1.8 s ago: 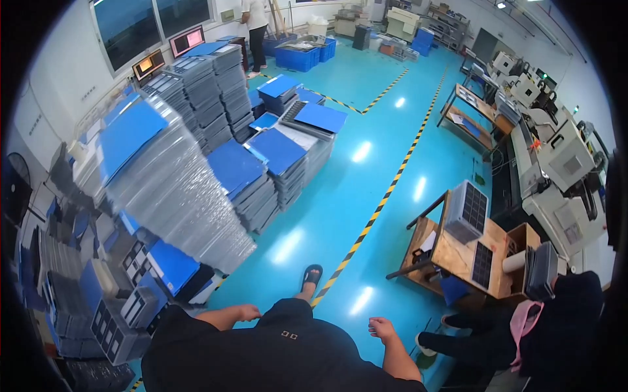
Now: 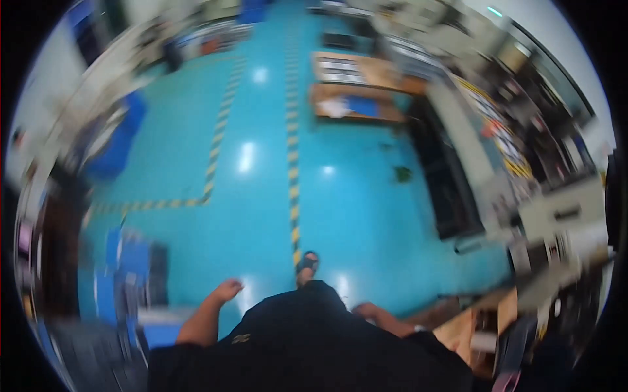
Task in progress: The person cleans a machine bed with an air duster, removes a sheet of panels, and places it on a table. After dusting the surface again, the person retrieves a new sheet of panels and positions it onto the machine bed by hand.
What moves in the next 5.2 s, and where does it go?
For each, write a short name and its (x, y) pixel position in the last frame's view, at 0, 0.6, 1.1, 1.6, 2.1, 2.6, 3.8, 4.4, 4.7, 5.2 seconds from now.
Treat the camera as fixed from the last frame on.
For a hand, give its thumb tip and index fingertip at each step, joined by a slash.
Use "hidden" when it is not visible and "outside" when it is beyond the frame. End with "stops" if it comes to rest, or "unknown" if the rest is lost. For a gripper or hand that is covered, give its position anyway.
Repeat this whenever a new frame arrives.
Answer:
left hand: (245, 288)/(244, 289) (246, 217)/(244, 220) (232, 146)/(230, 147) (261, 117)/(259, 121) (281, 92)/(280, 95) (292, 76)/(288, 80) (414, 8)/(418, 12) (452, 27)/(455, 30) (465, 36)/(468, 39) (478, 46)/(482, 49)
right hand: (356, 315)/(356, 316) (348, 216)/(348, 221) (322, 158)/(322, 163) (344, 134)/(345, 139) (330, 133)/(330, 138) (316, 108)/(315, 114) (367, 152)/(365, 155) (406, 141)/(405, 144) (419, 152)/(417, 155) (445, 160)/(444, 163)

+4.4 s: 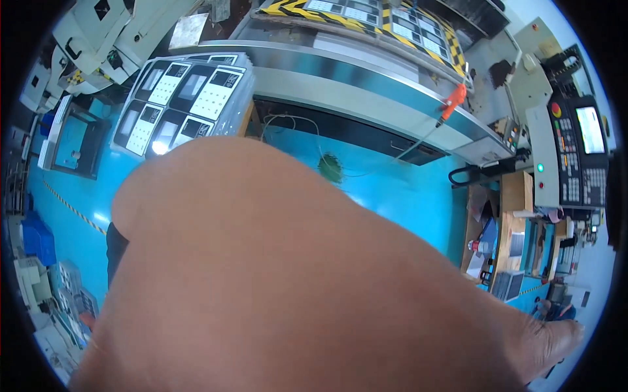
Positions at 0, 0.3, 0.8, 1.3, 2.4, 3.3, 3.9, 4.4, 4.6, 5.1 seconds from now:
orange air duster gun: (454, 101) (454, 101) (454, 101) (454, 101) (401, 144) (457, 131) (410, 145) outside outside (422, 13)
left hand: (211, 243)/(392, 322) (374, 18)/(472, 86) (445, 3)/(491, 40) (370, 24)/(378, 29) (306, 101)/(305, 97) (260, 131)/(260, 120) (305, 113)/(305, 113) (242, 76)/(244, 60) (235, 81)/(234, 64) (245, 61)/(243, 50)
right hand: (365, 261)/(363, 259) (383, 245)/(382, 244) (406, 203)/(404, 202) (417, 147)/(421, 144) (406, 160)/(411, 149) (445, 138)/(443, 147) (413, 155)/(422, 152) outside outside (434, 21)/(439, 20)

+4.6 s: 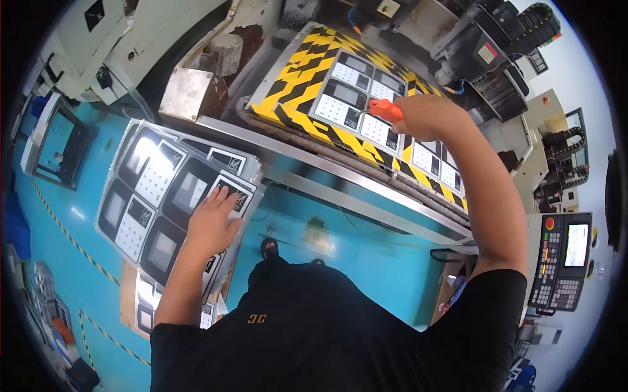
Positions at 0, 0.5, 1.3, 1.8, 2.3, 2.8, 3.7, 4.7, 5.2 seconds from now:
orange air duster gun: (385, 111) (467, 154) (457, 186) (462, 151) (477, 190) (455, 150) (446, 126) (497, 199) (491, 199)
left hand: (238, 221)/(235, 196) (251, 207)/(247, 182) (277, 246)/(277, 248) (297, 224)/(296, 229) (272, 242)/(270, 246) (295, 220)/(290, 223) (275, 242)/(275, 242) (279, 230)/(280, 236) (357, 145)/(353, 143)
right hand: (399, 130)/(407, 115) (467, 180)/(472, 173) (453, 203)/(458, 200) (442, 162)/(448, 162) (458, 208)/(466, 206) (426, 178)/(429, 178) (420, 140)/(422, 146) (473, 217)/(475, 222) (468, 227)/(473, 226)

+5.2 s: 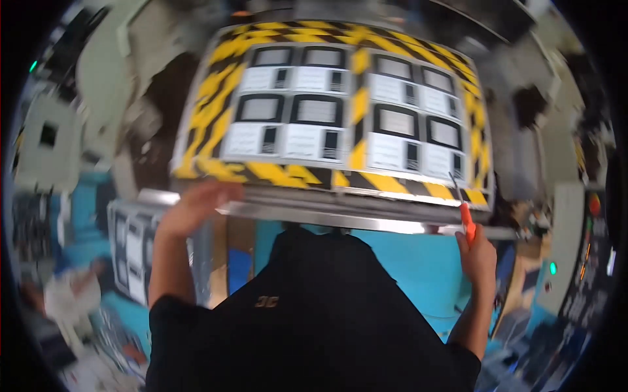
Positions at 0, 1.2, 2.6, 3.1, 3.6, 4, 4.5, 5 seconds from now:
orange air duster gun: (468, 222) (505, 221) (491, 235) (491, 235) (491, 235) (491, 235) (491, 235) (474, 231)
sheet of four black-and-white keypad panels: (417, 115) (417, 115) (414, 110) (418, 91) (290, 91) (280, 99) (189, 145) (111, 330)
sheet of four black-and-white keypad panels: (289, 101) (289, 101) (285, 101) (283, 103) (280, 110) (294, 101) (175, 164) outside
left hand: (226, 201)/(235, 189) (212, 145)/(210, 155) (218, 145)/(217, 151) (219, 139)/(225, 143) (211, 129)/(232, 139) (225, 136)/(233, 134) (112, 210)/(114, 195) outside/(116, 388)
right hand: (459, 236)/(471, 228) (514, 206)/(505, 201) (463, 160)/(462, 167) (497, 130)/(492, 121) (361, 119)/(361, 110) (346, 134)/(347, 128) (383, 253)/(382, 250) (474, 204)/(478, 203)

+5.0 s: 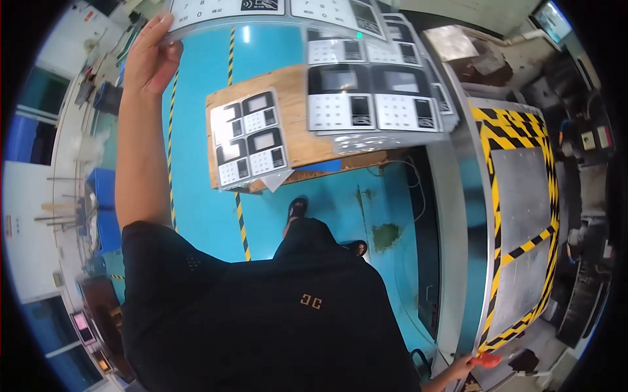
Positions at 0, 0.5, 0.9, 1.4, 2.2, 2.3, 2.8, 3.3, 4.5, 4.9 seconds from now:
orange air duster gun: (485, 361) (230, 164) (262, 183) (204, 157) (212, 178) (217, 185) (422, 349) (515, 315) (549, 289) (526, 346)
sheet of four black-and-white keypad panels: (285, 12) (218, 67) (241, 118) (258, 142) (263, 140) (239, 142) (255, 134) (255, 134) hidden hidden
sheet of four black-and-white keypad panels: (285, 16) (196, 72) (244, 121) (264, 145) (265, 142) (240, 144) hidden hidden hidden hidden
left hand: (163, 19)/(173, 12) (163, 75)/(168, 72) (205, 159)/(210, 156) (233, 184)/(235, 185) (234, 185)/(231, 183) (221, 185)/(223, 181) (293, 124)/(297, 117) (379, 193)/(388, 193) (390, 198)/(386, 197) (402, 213)/(398, 212)
right hand: (472, 355)/(470, 358) (263, 181)/(279, 180) (311, 213)/(324, 220) (263, 190)/(281, 187) (271, 225)/(289, 222) (273, 227)/(291, 222) (400, 323)/(419, 308) (450, 312)/(452, 310) (494, 315)/(493, 328) (478, 353)/(473, 366)

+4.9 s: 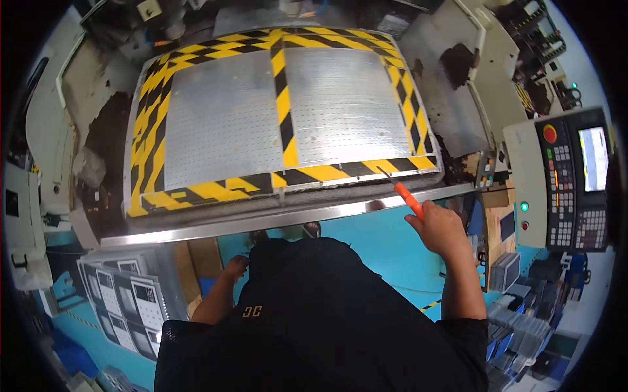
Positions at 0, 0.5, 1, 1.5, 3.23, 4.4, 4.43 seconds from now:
orange air duster gun: (409, 200) (370, 187) (343, 129) (318, 93) (449, 168) (230, 83) (222, 87)
left hand: (248, 260)/(249, 261) (248, 263)/(249, 265) (231, 278)/(234, 280) (222, 279)/(225, 279) (219, 249)/(216, 250) (222, 285)/(225, 285) (222, 284)/(224, 283)
right hand: (410, 217)/(429, 218) (370, 204)/(386, 195) (338, 143)/(354, 144) (307, 101)/(316, 112) (444, 179)/(449, 185) (230, 94)/(243, 94) (225, 97)/(238, 96)

